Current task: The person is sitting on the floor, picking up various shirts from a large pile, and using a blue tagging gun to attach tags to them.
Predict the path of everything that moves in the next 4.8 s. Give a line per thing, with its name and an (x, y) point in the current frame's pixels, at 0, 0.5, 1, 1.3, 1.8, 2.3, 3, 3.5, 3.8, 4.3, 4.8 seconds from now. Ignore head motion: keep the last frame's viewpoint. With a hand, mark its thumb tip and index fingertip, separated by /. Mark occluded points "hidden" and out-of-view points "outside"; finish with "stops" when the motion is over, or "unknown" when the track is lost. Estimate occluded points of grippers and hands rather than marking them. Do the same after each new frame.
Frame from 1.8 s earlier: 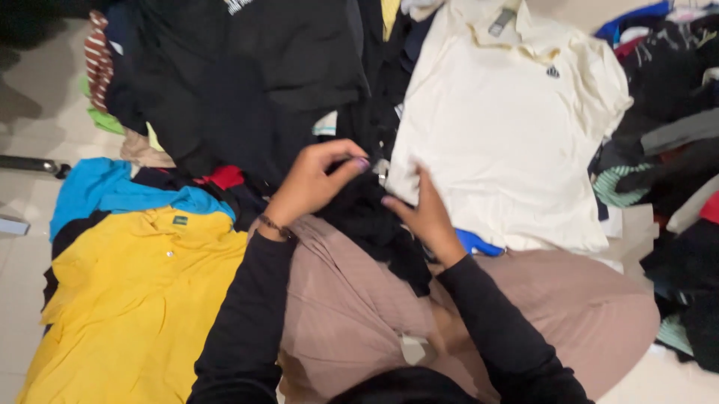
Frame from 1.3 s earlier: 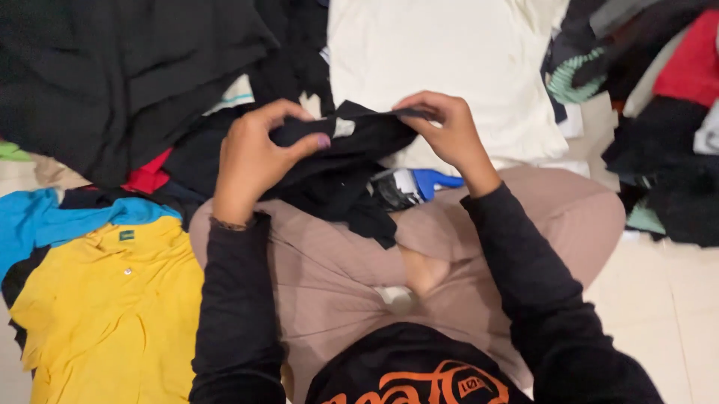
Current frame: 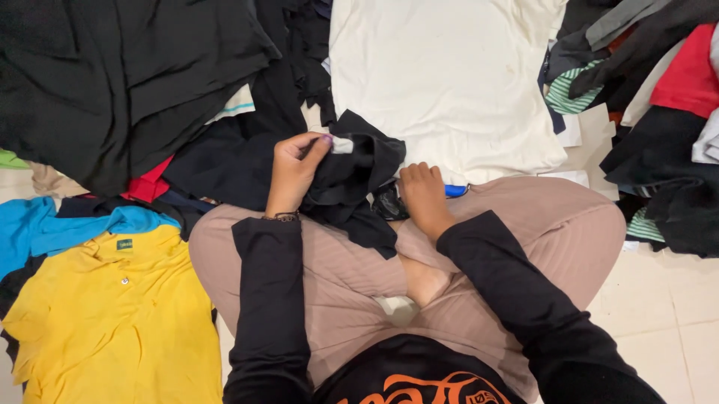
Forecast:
black-and-white striped hang tag: hidden (408, 155) (395, 179) (379, 179) (373, 181) (357, 169) (358, 164) (360, 164) (362, 164) (361, 166) (370, 171)
blue tagging gun: (449, 191) (449, 191) (449, 191) (449, 191) (449, 191) (424, 195) (437, 192) (434, 178) (415, 172) (404, 177) (409, 167)
left hand: (327, 140)/(333, 140) (357, 156)/(354, 148) (367, 168)/(361, 149) (366, 168)/(367, 155) (370, 172)/(368, 157) (353, 154)/(353, 145) (352, 152)/(353, 143) (354, 151)/(353, 141) (358, 153)/(356, 142) (357, 155)/(364, 147) (335, 142)/(361, 144)
right hand: (400, 181)/(404, 179) (428, 145)/(428, 143) (393, 159)/(389, 152) (379, 162)/(381, 142) (375, 164)/(378, 154) (442, 200)/(445, 192) (450, 206)/(443, 184) (436, 199)/(434, 180) (380, 182)/(384, 170) (370, 178)/(373, 174) (370, 167)/(381, 155)

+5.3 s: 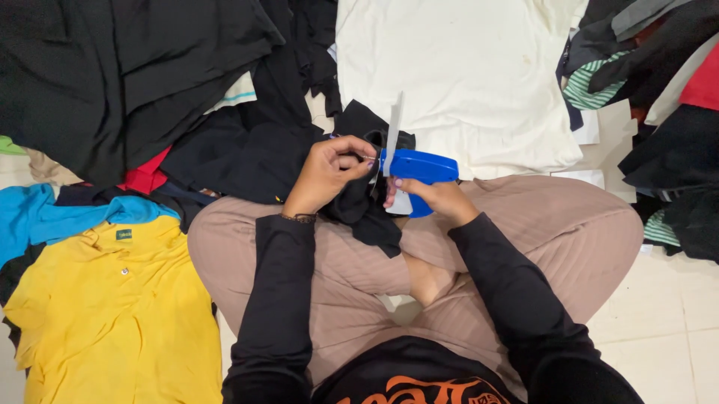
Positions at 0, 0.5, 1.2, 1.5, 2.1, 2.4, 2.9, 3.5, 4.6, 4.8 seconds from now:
black Haowan Live T-shirt: (292, 163) (291, 163) (291, 162) (290, 161) (279, 162) (283, 163) (312, 167) (314, 166) (307, 170) (334, 179)
black-and-white striped hang tag: (376, 171) (377, 163) (378, 152) (371, 150) (343, 138) (347, 140) (347, 136) (344, 150) (379, 182) (361, 186)
blue tagging gun: (419, 175) (416, 177) (422, 168) (425, 168) (462, 161) (442, 184) (426, 189) (427, 239) (406, 270) (406, 270)
left hand: (373, 164)/(373, 150) (368, 165)/(371, 150) (372, 157)/(368, 148) (357, 149)/(352, 149) (324, 138)/(316, 139) (322, 135)/(322, 130) (320, 131)/(317, 123) (319, 127)/(316, 118) (377, 173)/(385, 139) (369, 154)/(381, 128)
right hand: (379, 182)/(386, 166) (392, 182)/(400, 195) (384, 171)/(397, 146) (384, 170)/(399, 147) (434, 170)/(441, 163) (459, 200)/(449, 172) (455, 198)/(433, 176) (447, 248)/(416, 223) (418, 160)/(424, 112) (398, 168)/(393, 146)

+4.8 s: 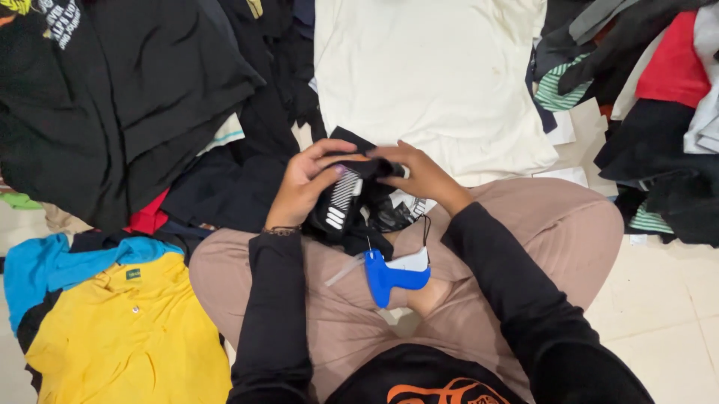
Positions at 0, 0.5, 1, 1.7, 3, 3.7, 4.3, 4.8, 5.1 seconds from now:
black Haowan Live T-shirt: (315, 196) (395, 169) (515, 130) (505, 134) (495, 167) (431, 58) (428, 41) stops
black-and-white striped hang tag: (342, 200) (371, 152) (412, 148) (478, 142) hidden hidden hidden hidden hidden
left hand: (343, 169)/(352, 143) (328, 156)/(337, 153) (424, 199)/(434, 148) (360, 102)/(353, 102) (385, 185)/(386, 170) outside (368, 82)/(364, 81) (362, 103)/(358, 103) (363, 104)/(357, 104)
right hand: (377, 180)/(370, 160) (507, 110)/(505, 97) (638, 67)/(653, 65) (648, 96)/(658, 92) (670, 102)/(657, 127) outside (518, 86)/(510, 95) (465, 113)/(477, 120) (477, 104)/(473, 106)

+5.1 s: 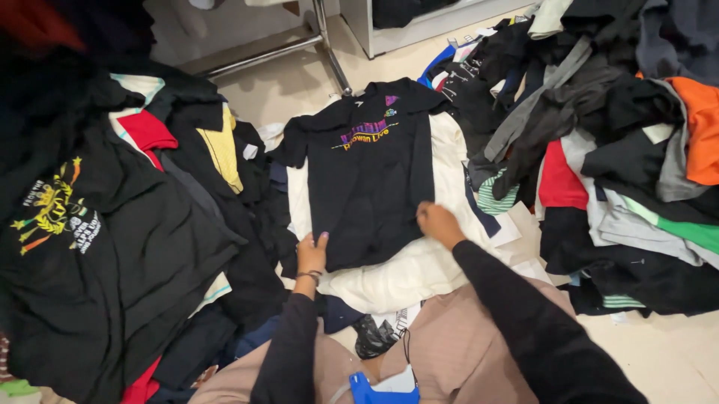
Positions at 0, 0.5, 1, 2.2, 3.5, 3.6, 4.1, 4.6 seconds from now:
black Haowan Live T-shirt: (368, 174) (379, 208) (378, 224) (385, 204) (383, 207) (388, 204) (382, 203) (387, 208)
left hand: (326, 233)/(321, 234) (321, 266)/(313, 266) (329, 182)/(327, 172) (384, 257)/(360, 231) (336, 286)/(322, 285) (332, 286)/(319, 287) (375, 315)/(352, 288) (331, 318)/(338, 305)
right hand: (420, 215)/(419, 217) (427, 237)/(438, 237) (391, 236)/(391, 237) (388, 245)/(385, 217) (478, 230)/(478, 229) (494, 224)/(492, 224) (452, 269)/(447, 253) (501, 263)/(499, 256)

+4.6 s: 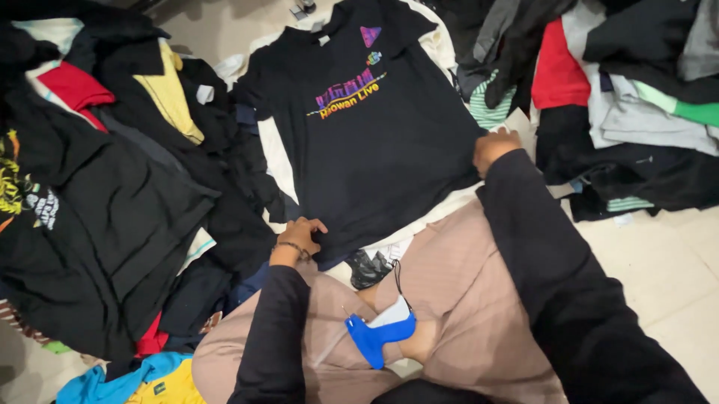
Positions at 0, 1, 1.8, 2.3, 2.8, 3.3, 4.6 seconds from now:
black T-shirt with yellow crest print: (79, 213) (79, 213) (79, 213) (79, 213) (72, 232) (107, 240) (159, 248)
left hand: (316, 247)/(322, 234) (358, 209)/(340, 182) (254, 240)/(252, 223) (82, 312)/(48, 312) (68, 311)/(30, 314) (69, 310)/(31, 299) (47, 313)/(12, 320)
right hand: (483, 173)/(481, 165) (371, 197)/(369, 169) (333, 207)/(330, 197) (130, 264)/(116, 253) (77, 269)/(79, 268) (193, 317)/(197, 316) (125, 248)/(108, 247)

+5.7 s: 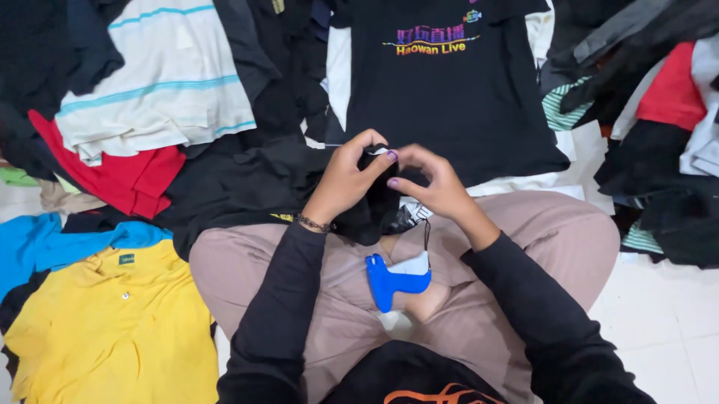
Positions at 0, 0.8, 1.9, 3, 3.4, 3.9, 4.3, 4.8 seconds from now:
left hand: (392, 156)/(385, 157) (385, 165)/(391, 163) (400, 180)/(400, 173) (395, 170)/(398, 177) (401, 173)/(402, 180) (400, 175)/(400, 178) (368, 158)/(365, 154) (364, 166)/(366, 147)
right hand: (390, 183)/(392, 160) (406, 169)/(409, 154) (407, 174)/(410, 171) (422, 213)/(423, 205) (409, 187)/(408, 180) (403, 188)/(401, 184) (419, 212)/(417, 212) (427, 212)/(419, 210)

